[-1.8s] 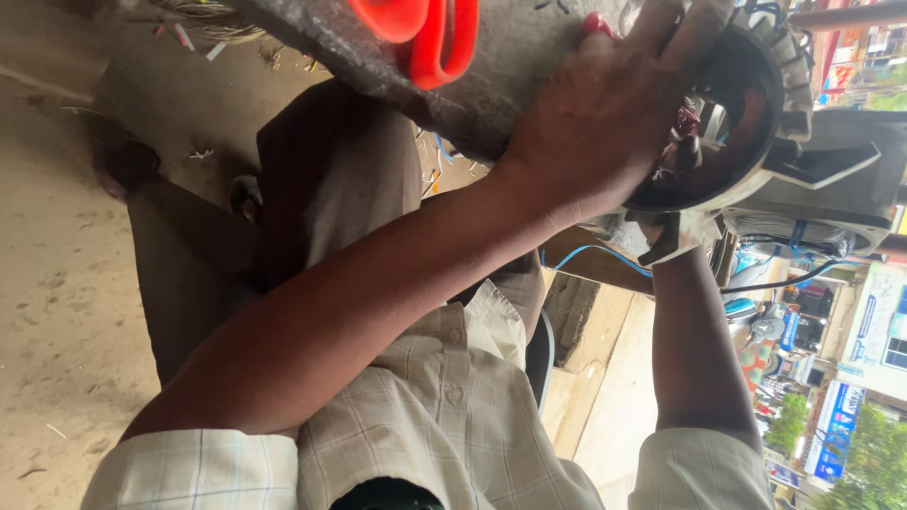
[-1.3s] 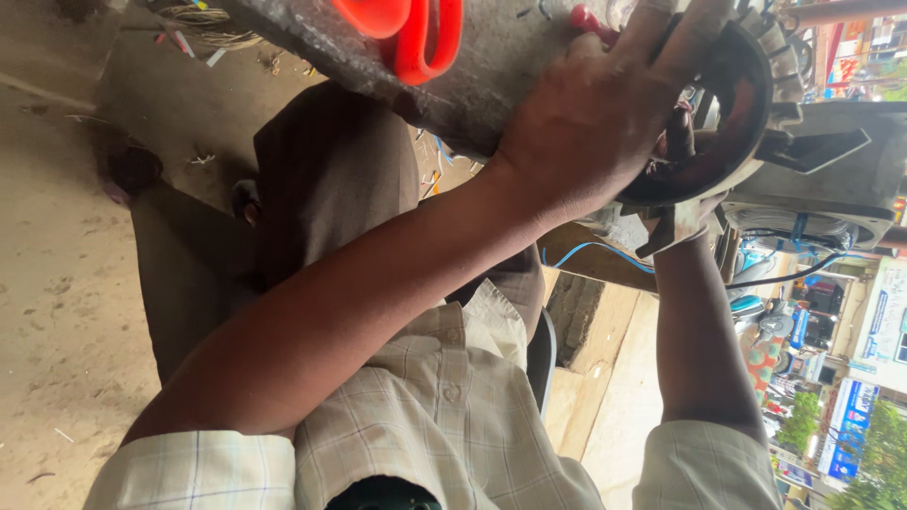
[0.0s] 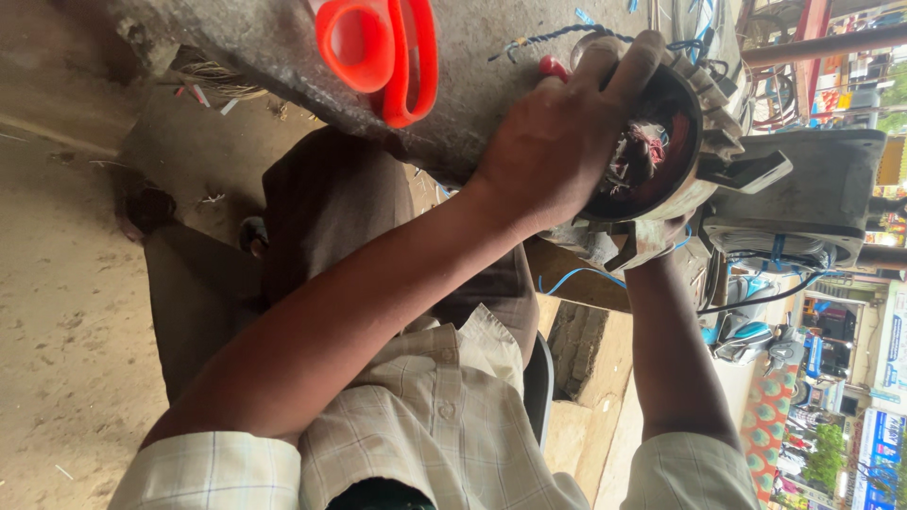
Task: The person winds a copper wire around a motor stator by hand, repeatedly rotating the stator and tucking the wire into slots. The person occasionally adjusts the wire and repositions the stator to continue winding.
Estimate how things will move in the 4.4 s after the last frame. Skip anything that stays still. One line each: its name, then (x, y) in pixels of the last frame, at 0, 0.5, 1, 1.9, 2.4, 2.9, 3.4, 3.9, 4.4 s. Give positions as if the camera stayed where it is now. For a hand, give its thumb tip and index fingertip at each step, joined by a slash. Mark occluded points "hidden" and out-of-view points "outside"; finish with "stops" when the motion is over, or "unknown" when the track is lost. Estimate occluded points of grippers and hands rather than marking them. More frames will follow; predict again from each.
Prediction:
finned motor stator with copper windings: (660, 146) (658, 146) (666, 145) (675, 151) (673, 150) (672, 145) (680, 139) (680, 142) (676, 146)
left hand: (606, 122)/(643, 28) (607, 121)/(641, 33) (605, 123)/(655, 36) (621, 114)/(678, 25) (628, 115)/(685, 28) (626, 110)/(681, 29) (635, 110)/(683, 13) (625, 103)/(686, 17) (626, 108)/(682, 25)
right hand: (627, 148)/(683, 111) (657, 156)/(673, 118) (620, 149)/(680, 111) (606, 173)/(637, 131) (621, 171)/(679, 131) (623, 193)/(635, 161) (654, 147)/(695, 115) (616, 152)/(632, 112) (638, 162)/(664, 116)

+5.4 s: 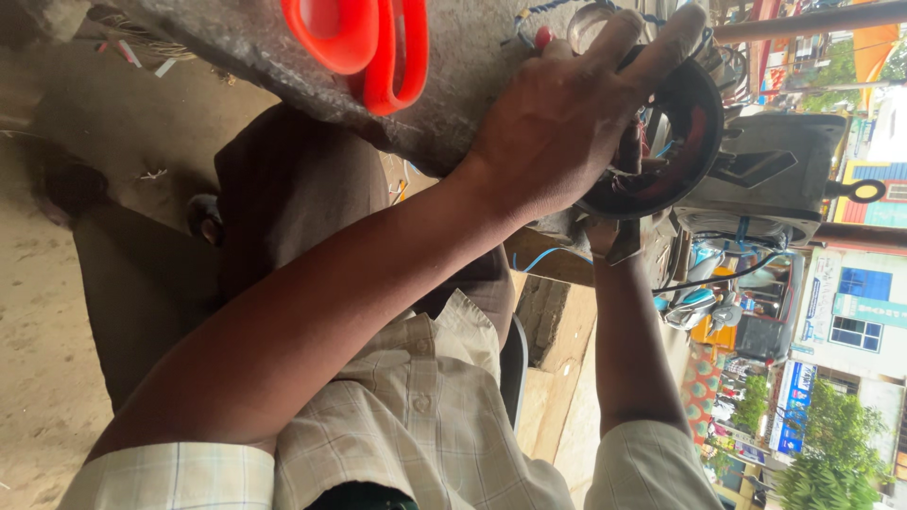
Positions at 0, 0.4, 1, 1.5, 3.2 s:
finned motor stator with copper windings: (660, 137) (657, 133) (665, 129) (670, 129) (580, 132)
left hand: (611, 92)/(690, 6) (610, 86)/(679, 4) (631, 80)/outside (618, 97)/(691, 2) (540, 224)/(604, 224)
right hand: (595, 168)/(613, 134) (592, 174)/(611, 140) (607, 177)/(617, 151) (614, 157)/(628, 122) unknown

